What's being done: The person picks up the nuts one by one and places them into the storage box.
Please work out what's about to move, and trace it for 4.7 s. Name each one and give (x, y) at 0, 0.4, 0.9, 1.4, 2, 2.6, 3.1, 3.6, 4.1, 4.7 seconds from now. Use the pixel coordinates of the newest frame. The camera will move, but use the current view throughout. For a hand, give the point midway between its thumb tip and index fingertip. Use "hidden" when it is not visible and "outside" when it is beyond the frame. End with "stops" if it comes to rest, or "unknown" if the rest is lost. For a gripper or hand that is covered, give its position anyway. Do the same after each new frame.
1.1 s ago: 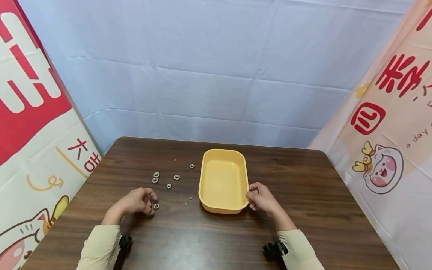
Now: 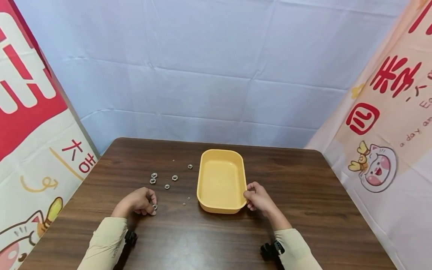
large silver hex nut: (155, 207) (151, 202) (151, 198) (162, 192) (172, 186) (181, 183) (192, 182) (203, 178) (213, 180) (216, 182)
left hand: (160, 210) (154, 204) (154, 200) (165, 194) (177, 188) (186, 186) (197, 183) (208, 180) (217, 181) (223, 179)

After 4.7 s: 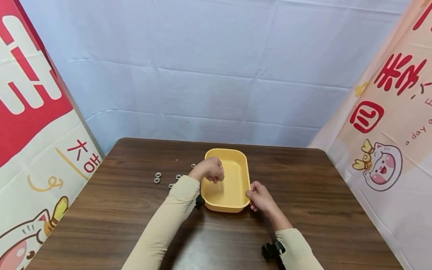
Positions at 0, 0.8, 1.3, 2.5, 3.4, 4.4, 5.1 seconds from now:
large silver hex nut: (219, 180) (223, 183) (233, 185) stops
left hand: (227, 178) (231, 175) (232, 175) (233, 174) (219, 173) (202, 179) (193, 197)

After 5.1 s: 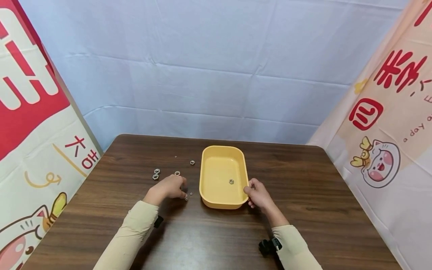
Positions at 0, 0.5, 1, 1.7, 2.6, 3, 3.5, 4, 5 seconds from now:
tiny silver nut: (186, 200) (186, 200) hidden hidden (189, 186) (194, 184) (199, 180) (210, 177) hidden
left hand: (191, 193) (189, 200) (192, 201) (186, 200) (190, 187) (196, 185) (201, 181) (213, 179) (222, 172)

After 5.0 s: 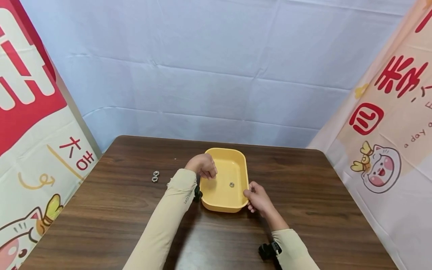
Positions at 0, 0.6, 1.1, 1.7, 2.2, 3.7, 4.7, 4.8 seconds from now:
left hand: (221, 175) (225, 178) (227, 179) (235, 181) (232, 182) (208, 175) (193, 187) (193, 189)

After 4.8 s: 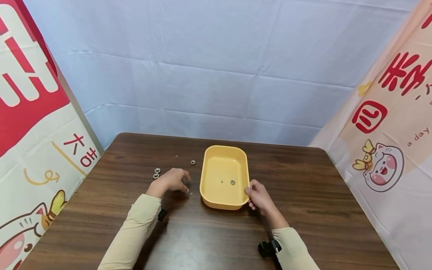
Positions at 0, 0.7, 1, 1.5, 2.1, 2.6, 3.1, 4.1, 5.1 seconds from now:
tiny silver nut: (191, 194) (191, 194) (191, 194) (191, 194) (191, 195) hidden hidden (189, 200) (196, 182)
left hand: (194, 186) (194, 196) (194, 196) (197, 195) (197, 195) (195, 196) (193, 195) (193, 200) (199, 182)

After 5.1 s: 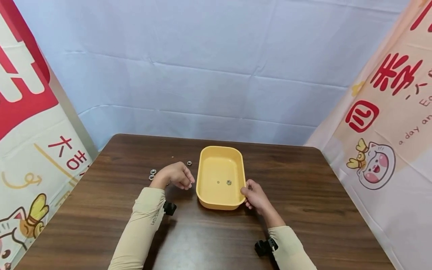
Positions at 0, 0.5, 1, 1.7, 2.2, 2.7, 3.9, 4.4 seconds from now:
tiny silver nut: (193, 183) (202, 179) (208, 180) hidden hidden hidden (208, 192) (208, 192)
left hand: (196, 183) (205, 181) (210, 181) (218, 179) (221, 180) (221, 174) (228, 176) (221, 176)

